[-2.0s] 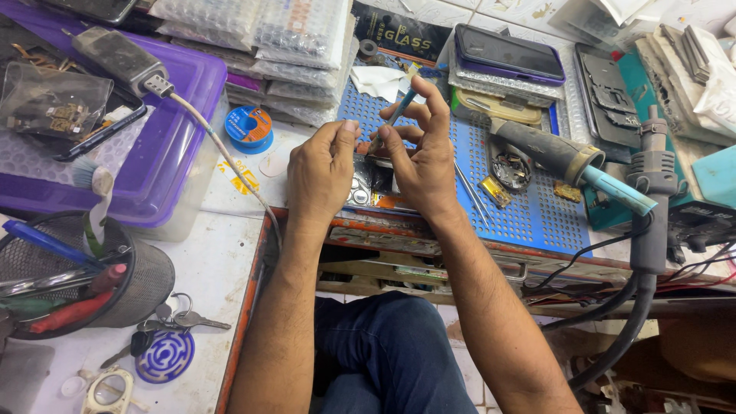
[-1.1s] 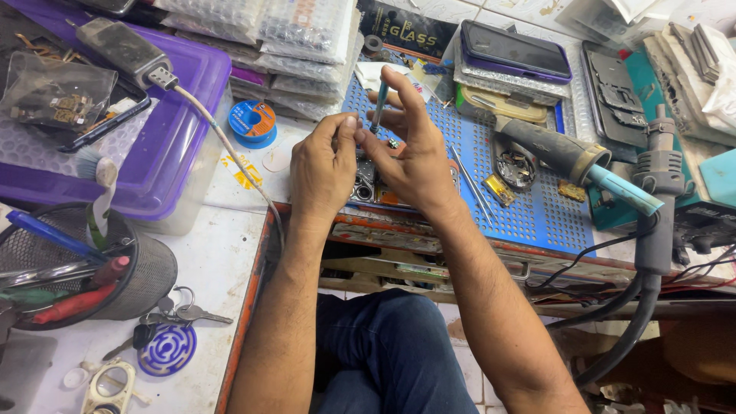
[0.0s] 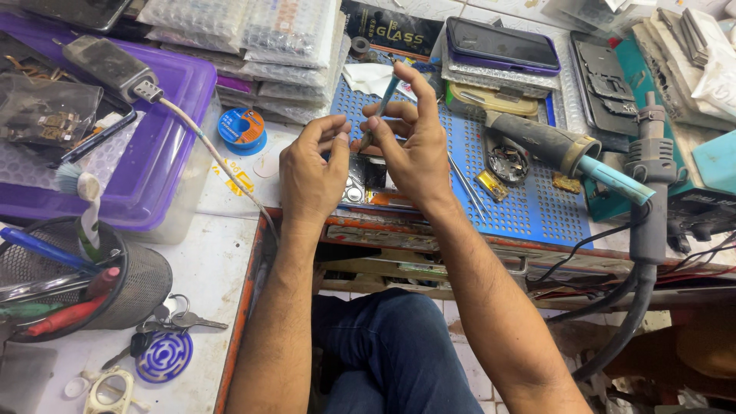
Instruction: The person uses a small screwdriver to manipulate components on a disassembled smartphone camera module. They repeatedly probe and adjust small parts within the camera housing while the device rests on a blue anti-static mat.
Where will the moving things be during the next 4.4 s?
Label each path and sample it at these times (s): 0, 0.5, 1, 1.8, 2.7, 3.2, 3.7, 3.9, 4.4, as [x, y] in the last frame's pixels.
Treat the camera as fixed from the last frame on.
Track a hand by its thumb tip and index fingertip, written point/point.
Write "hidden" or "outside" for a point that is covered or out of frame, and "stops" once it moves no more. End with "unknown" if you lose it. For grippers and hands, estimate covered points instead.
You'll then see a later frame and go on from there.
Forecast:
small blue-handled screwdriver: [381, 110] [390, 115] [389, 115] [374, 117] [380, 112] [391, 113] [406, 107] [459, 106] [468, 113]
left hand: [342, 134]/[341, 118] [343, 136]/[349, 126] [340, 138]/[349, 128] [345, 142]/[347, 141] [345, 143]/[349, 144] [341, 143]/[350, 140] [366, 148]/[358, 141] [365, 141]/[358, 137] [396, 130]/[391, 127]
right hand: [371, 122]/[402, 67] [383, 122]/[422, 72] [381, 124]/[419, 74] [361, 139]/[395, 87] [368, 132]/[407, 78] [382, 121]/[422, 71] [406, 110]/[450, 71] [454, 111]/[510, 81] [465, 116]/[513, 94]

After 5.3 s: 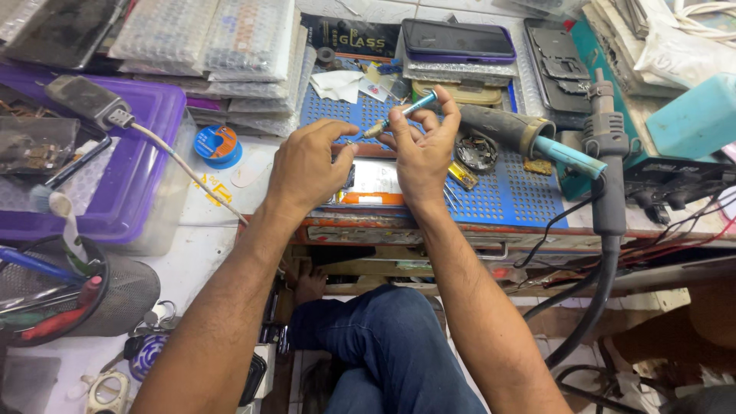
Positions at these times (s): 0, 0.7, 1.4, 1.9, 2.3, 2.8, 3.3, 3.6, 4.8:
small blue-handled screwdriver: [397, 117] [400, 116] [408, 117] [405, 111] [425, 110] [366, 171] [351, 177] [348, 178] [334, 179]
left hand: [355, 147]/[355, 130] [356, 139]/[354, 137] [337, 127]/[337, 118] [340, 220]/[297, 138] [341, 222]/[298, 137] [344, 224]/[299, 145] [343, 224]/[298, 146] [343, 225]/[298, 147] [299, 196]/[303, 173]
right hand: [398, 116]/[437, 89] [396, 115]/[438, 85] [405, 115]/[447, 88] [403, 110]/[441, 83] [420, 109]/[463, 74] [362, 181]/[399, 143] [349, 186]/[377, 143] [345, 185]/[369, 144] [324, 190]/[338, 142]

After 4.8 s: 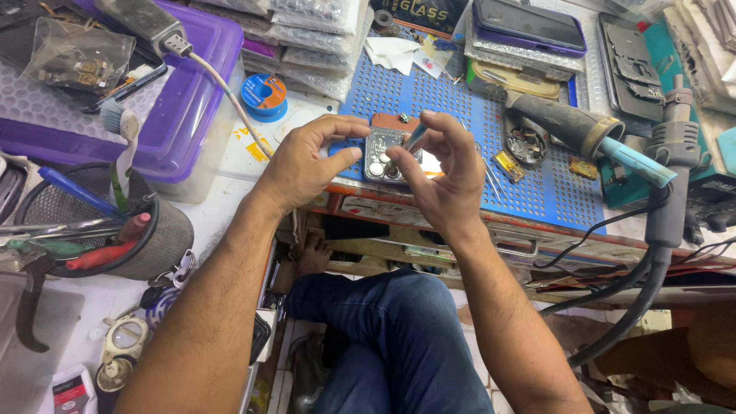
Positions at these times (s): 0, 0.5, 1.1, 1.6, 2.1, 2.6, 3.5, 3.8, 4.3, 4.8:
small blue-handled screwdriver: [407, 146] [403, 139] [406, 133] [450, 103] [441, 67] [430, 82] [394, 143] [380, 145] [375, 138] [378, 139]
left hand: [357, 159]/[365, 136] [365, 162]/[368, 143] [368, 165]/[369, 147] [365, 165]/[366, 147] [362, 162]/[362, 146] [358, 172]/[361, 132] [371, 193]/[359, 110] stops
right hand: [390, 156]/[425, 106] [394, 162]/[429, 110] [395, 163]/[429, 105] [449, 102]/[474, 63] [411, 103]/[429, 42] [420, 101]/[424, 58] [386, 154]/[424, 107] [368, 161]/[399, 116] [364, 156]/[384, 106] [365, 158]/[388, 105]

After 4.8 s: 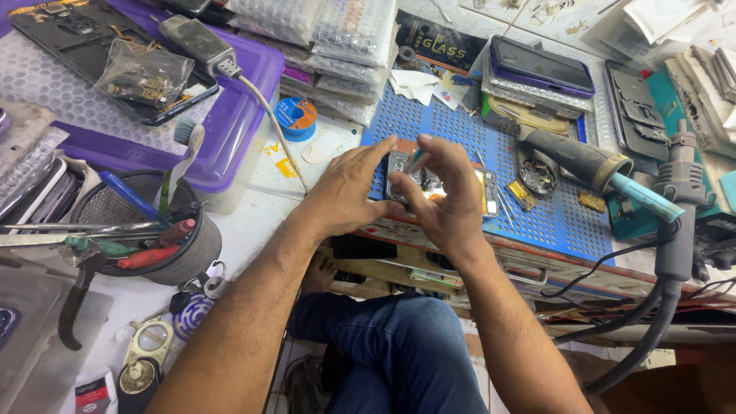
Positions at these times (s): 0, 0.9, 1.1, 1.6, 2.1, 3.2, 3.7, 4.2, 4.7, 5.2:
small blue-handled screwdriver: [412, 164] [413, 165] [404, 161] [420, 157] [479, 111] [428, 143] [422, 145] [412, 151] [401, 147] [412, 147]
right hand: [397, 181]/[425, 134] [397, 179]/[427, 131] [396, 185]/[424, 134] [409, 172]/[453, 119] [460, 118]/[470, 88] [417, 156]/[463, 106] [412, 159]/[450, 112] [400, 160]/[430, 123] [394, 166]/[423, 117] [396, 154]/[428, 108]

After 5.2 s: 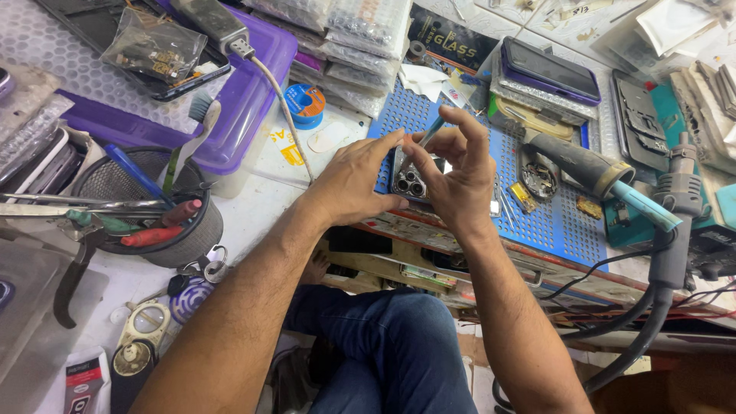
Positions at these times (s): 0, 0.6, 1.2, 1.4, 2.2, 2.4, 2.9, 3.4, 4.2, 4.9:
small blue-handled screwdriver: [423, 141] [421, 136] [418, 138] [423, 140] [468, 118] [442, 130] [434, 138] [424, 143] [432, 143] [450, 135]
left hand: [402, 208]/[400, 129] [388, 197]/[396, 126] [395, 203]/[397, 127] [396, 204]/[397, 129] [397, 202]/[396, 126] [398, 203]/[396, 131] [401, 199]/[393, 170] [400, 198]/[395, 173] [401, 197]/[398, 170] [400, 178]/[396, 164]
right hand: [406, 147]/[443, 102] [412, 152]/[448, 104] [411, 156]/[445, 106] [413, 155]/[447, 105] [455, 129]/[512, 83] [434, 145]/[486, 98] [423, 151]/[469, 107] [415, 154]/[449, 115] [415, 152]/[458, 111] [442, 145]/[493, 108]

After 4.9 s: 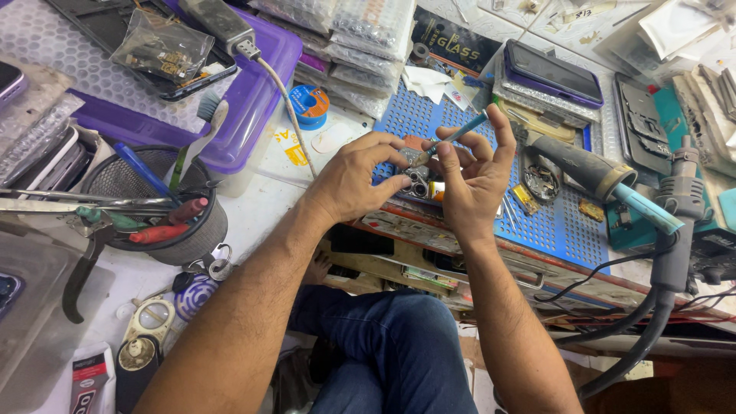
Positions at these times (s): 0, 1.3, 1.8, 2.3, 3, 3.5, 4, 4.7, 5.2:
small blue-handled screwdriver: [453, 137] [430, 142] [434, 142] [431, 134] [435, 139] [451, 136] [444, 121] [439, 124] [458, 125]
left hand: [404, 180]/[400, 165] [400, 172]/[400, 164] [401, 173]/[402, 164] [401, 176]/[406, 165] [401, 173]/[401, 165] [402, 173]/[401, 162] [400, 166]/[394, 161] stops
right hand: [445, 147]/[496, 111] [416, 156]/[450, 115] [416, 155]/[454, 110] [417, 156]/[456, 110] [422, 155]/[466, 111] [441, 145]/[492, 105] [438, 129]/[486, 90] [428, 132]/[472, 91] [455, 132]/[499, 101]

